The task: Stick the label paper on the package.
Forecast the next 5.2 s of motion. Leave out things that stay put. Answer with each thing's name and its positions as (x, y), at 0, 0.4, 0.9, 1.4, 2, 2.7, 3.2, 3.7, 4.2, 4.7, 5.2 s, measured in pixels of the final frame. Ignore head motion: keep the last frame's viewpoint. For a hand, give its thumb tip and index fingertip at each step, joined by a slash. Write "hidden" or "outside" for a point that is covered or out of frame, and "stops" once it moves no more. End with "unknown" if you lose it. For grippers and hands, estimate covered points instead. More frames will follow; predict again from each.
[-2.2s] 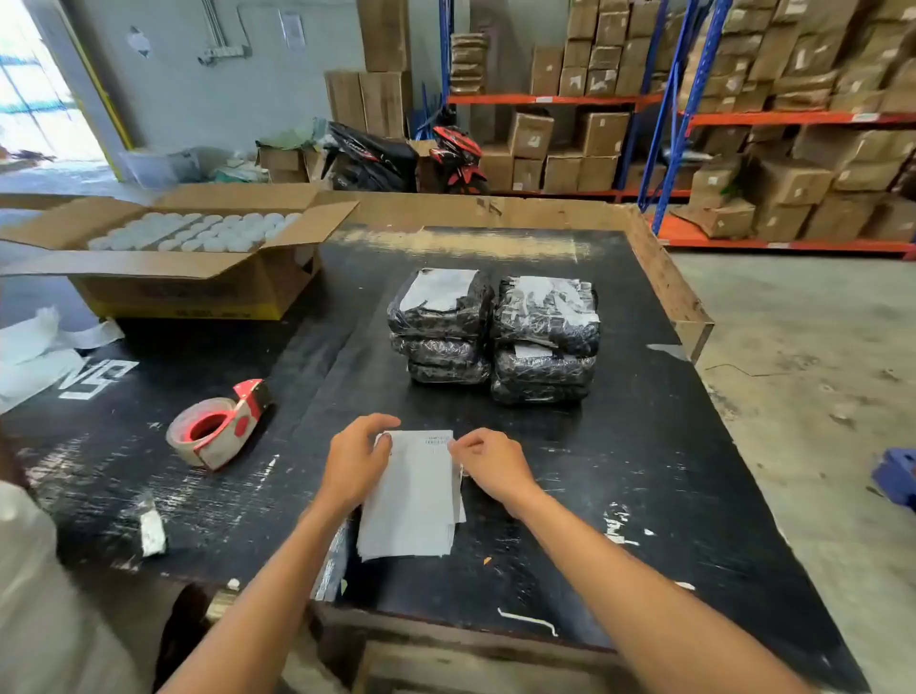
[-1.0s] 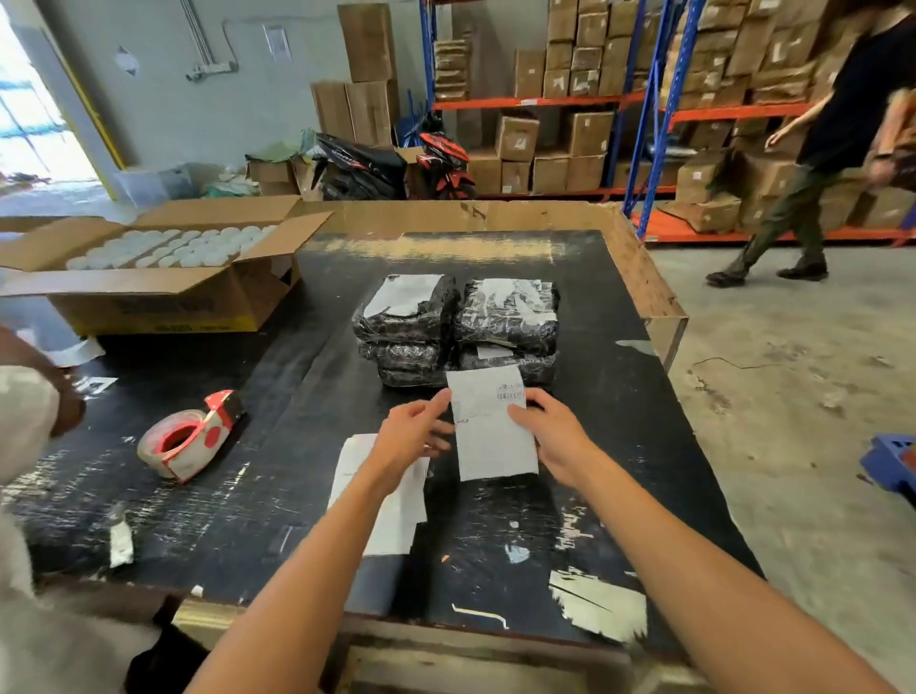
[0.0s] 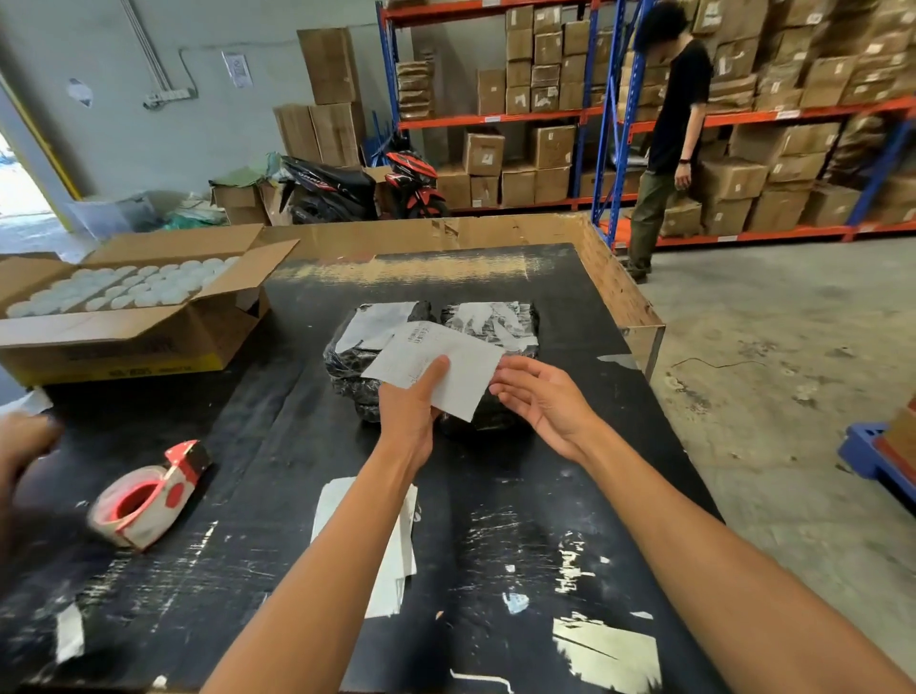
white shipping label: (437, 366) (432, 368) (445, 373) (484, 370) (480, 398) (463, 429) (492, 429) (520, 427) (504, 409) (511, 388) (513, 397)
left hand: (448, 362)/(429, 345) (446, 362)/(424, 343) (451, 368)/(441, 353) (481, 375)/(463, 453) (494, 355)/(508, 334) (493, 379)/(493, 392) (497, 374)/(489, 370) (501, 374)/(489, 378) (487, 378)/(485, 368) (486, 386)/(490, 372) (500, 386)/(494, 386)
right hand: (499, 374)/(494, 364) (489, 381)/(484, 377) (495, 387)/(490, 385) (515, 361)/(513, 361) (503, 389)/(502, 390) (511, 387)/(505, 392) (510, 383)/(502, 389) (499, 377)/(494, 389) (512, 372)/(501, 377) (524, 386)/(508, 378) (504, 401)/(511, 392)

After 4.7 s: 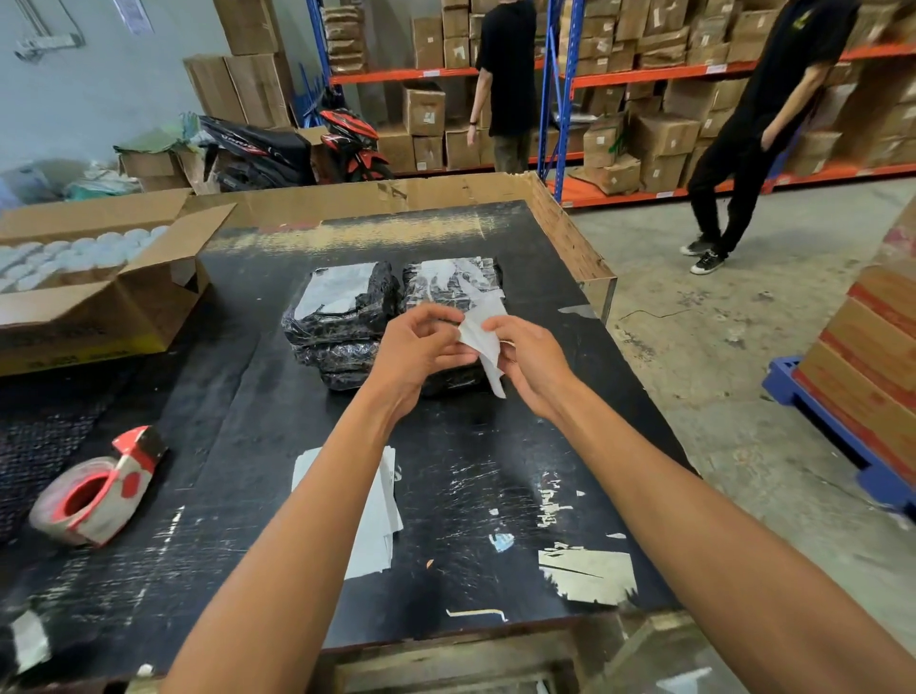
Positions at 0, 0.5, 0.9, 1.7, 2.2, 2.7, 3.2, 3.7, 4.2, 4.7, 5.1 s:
white shipping label: (484, 339) (487, 348) (482, 361) (443, 349) (462, 296) (531, 339) (524, 335) (492, 304) (456, 270) (454, 277) (454, 279)
white label backing sheet: hidden hidden (490, 383) (526, 387) (432, 454) stops
left hand: (459, 339)/(463, 325) (473, 338)/(467, 339) (458, 363)/(447, 336) (400, 322)/(390, 306) (425, 294)/(419, 277) (512, 373)/(519, 365) (486, 326)/(486, 327) (457, 301)/(459, 305) (424, 261)/(423, 263) (422, 267)/(423, 276) (418, 273)/(423, 287)
right hand: (495, 337)/(480, 330) (477, 354)/(483, 344) (505, 374)/(491, 359) (569, 414)/(572, 409) (482, 433)/(477, 435) (518, 332)/(510, 338) (540, 324)/(532, 311) (526, 298)/(534, 286) (484, 260)/(502, 244) (480, 267)/(496, 253) (482, 272)/(492, 256)

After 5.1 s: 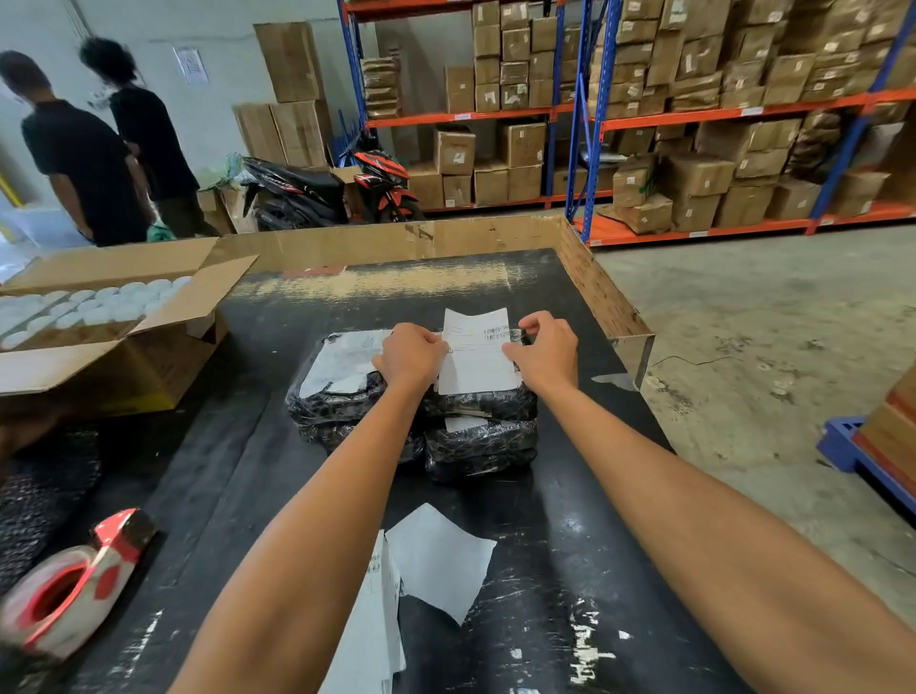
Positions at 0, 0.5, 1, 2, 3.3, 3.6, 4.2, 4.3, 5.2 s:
white shipping label: (477, 352) (477, 356) (483, 360) (485, 359) (512, 357) (592, 369) (608, 428) (604, 426) (618, 417)
black plastic-wrapped package: (479, 385) (479, 385) (479, 385) (479, 385) (518, 372) (595, 382) (611, 440) (607, 438) (617, 429)
left hand: (436, 345)/(442, 361) (437, 342)/(439, 314) (457, 329)/(456, 327) (461, 346)/(443, 324) (461, 344)/(452, 330) (515, 369)/(513, 357) (520, 393)/(516, 369) (521, 393)/(517, 369) (496, 442)/(496, 410)
right hand: (508, 345)/(519, 327) (511, 339)/(502, 337) (508, 331)/(505, 319) (496, 357)/(523, 367) (541, 349)/(546, 364) (619, 365)/(620, 365) (636, 417)/(636, 414) (636, 413)/(638, 410) (567, 446)/(554, 449)

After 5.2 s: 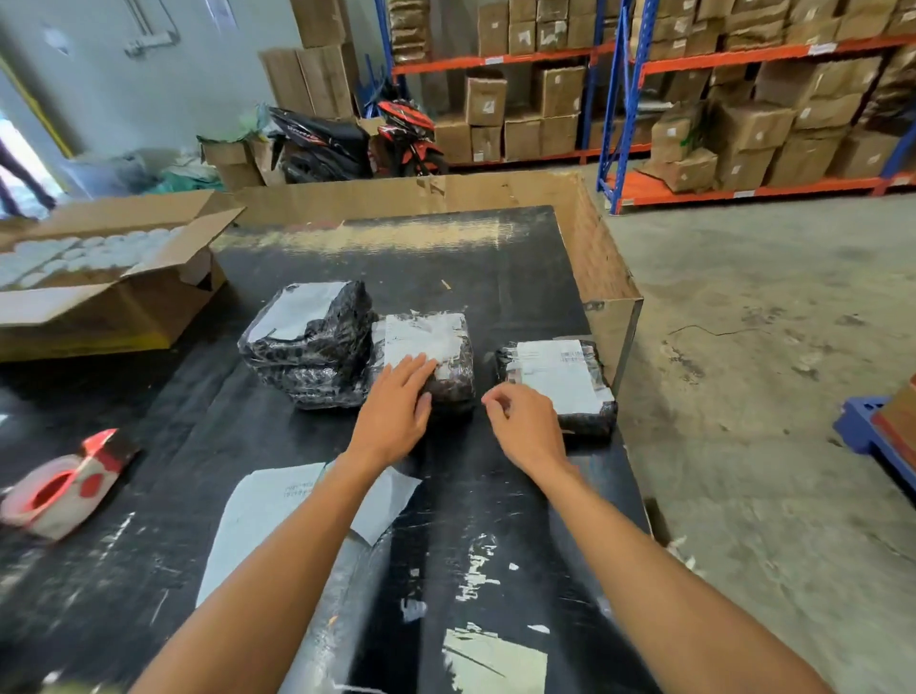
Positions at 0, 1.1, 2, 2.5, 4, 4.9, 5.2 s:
white shipping label: hidden (288, 529) (364, 461) (403, 441) (376, 444) (411, 450) (428, 445)
left hand: (425, 393)/(431, 363) (264, 485)/(283, 462) (362, 429)/(367, 426) (406, 412)/(409, 403) (387, 413)/(398, 405) (415, 390)/(411, 390) (411, 392)/(412, 394)
right hand: (493, 400)/(482, 402) (304, 494)/(316, 508) (391, 428)/(395, 414) (450, 398)/(439, 405) (411, 413)/(409, 421) (411, 397)/(406, 412) (413, 399)/(411, 415)

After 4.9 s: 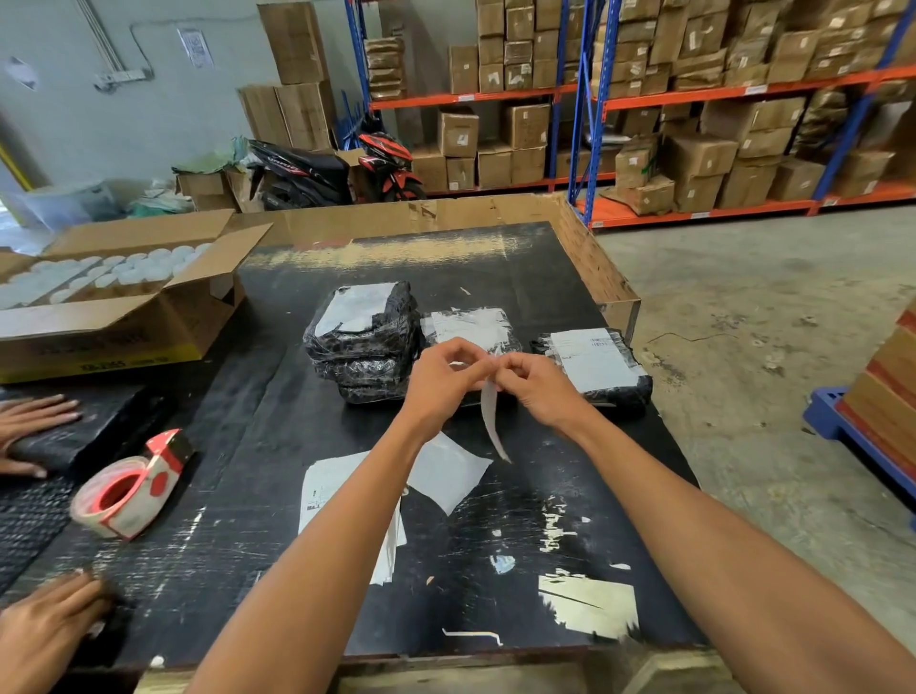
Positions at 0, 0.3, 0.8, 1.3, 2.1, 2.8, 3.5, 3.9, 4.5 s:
white shipping label: (492, 416) (506, 411) (511, 406) (515, 408) (514, 400) (505, 375) (500, 373) (497, 378) (465, 361)
white label backing sheet: hidden hidden hidden hidden hidden hidden hidden (511, 382) (557, 386)
left hand: (495, 361)/(488, 364) (488, 365)/(488, 368) (490, 366)/(491, 365) (494, 363)/(495, 363) (481, 364)/(486, 368) (477, 362)/(483, 368) (477, 352)/(481, 362) (460, 356)/(462, 363) (416, 349)/(426, 346)
right hand: (487, 370)/(486, 383) (489, 372)/(491, 384) (495, 348)/(496, 355) (502, 350)/(499, 353) (500, 386)/(499, 363) (511, 349)/(513, 353) (504, 369)/(502, 359) (520, 363)/(521, 362) (587, 398)/(582, 384)

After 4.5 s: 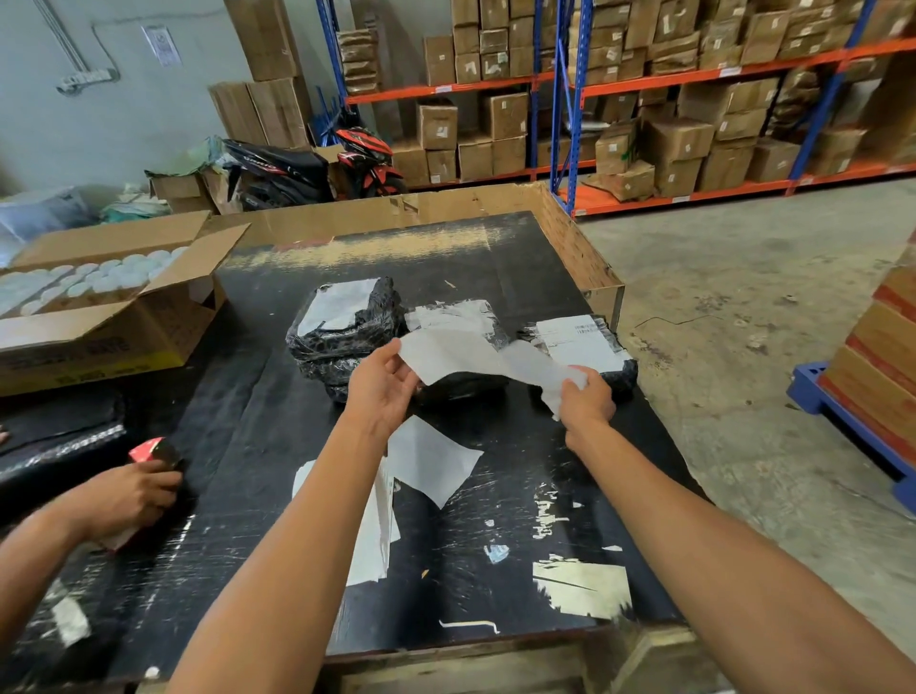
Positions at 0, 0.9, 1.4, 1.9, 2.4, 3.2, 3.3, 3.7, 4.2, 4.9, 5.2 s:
white shipping label: (451, 353) (467, 330) (497, 327) (493, 334) (456, 307) (454, 325) (455, 326) (459, 327) (463, 335) (457, 327) (458, 327)
white label backing sheet: (544, 375) (456, 478) stops
left hand: (401, 344)/(411, 341) (425, 325)/(431, 323) (460, 328)/(461, 334) (464, 345)/(466, 353) (420, 318)/(419, 329) (421, 331)/(423, 328) (420, 331)/(423, 330) (426, 332)/(420, 319) (451, 312)/(438, 302) (434, 324)/(421, 310) (436, 323)/(425, 308)
right hand: (574, 385)/(569, 371) (492, 358)/(502, 331) (527, 333)/(523, 328) (525, 336)/(530, 318) (486, 305)/(488, 302) (489, 314)/(482, 319) (489, 314)/(483, 317) (485, 325)/(481, 318) (470, 304)/(467, 297) (460, 311)/(470, 327) (467, 336)/(473, 330)

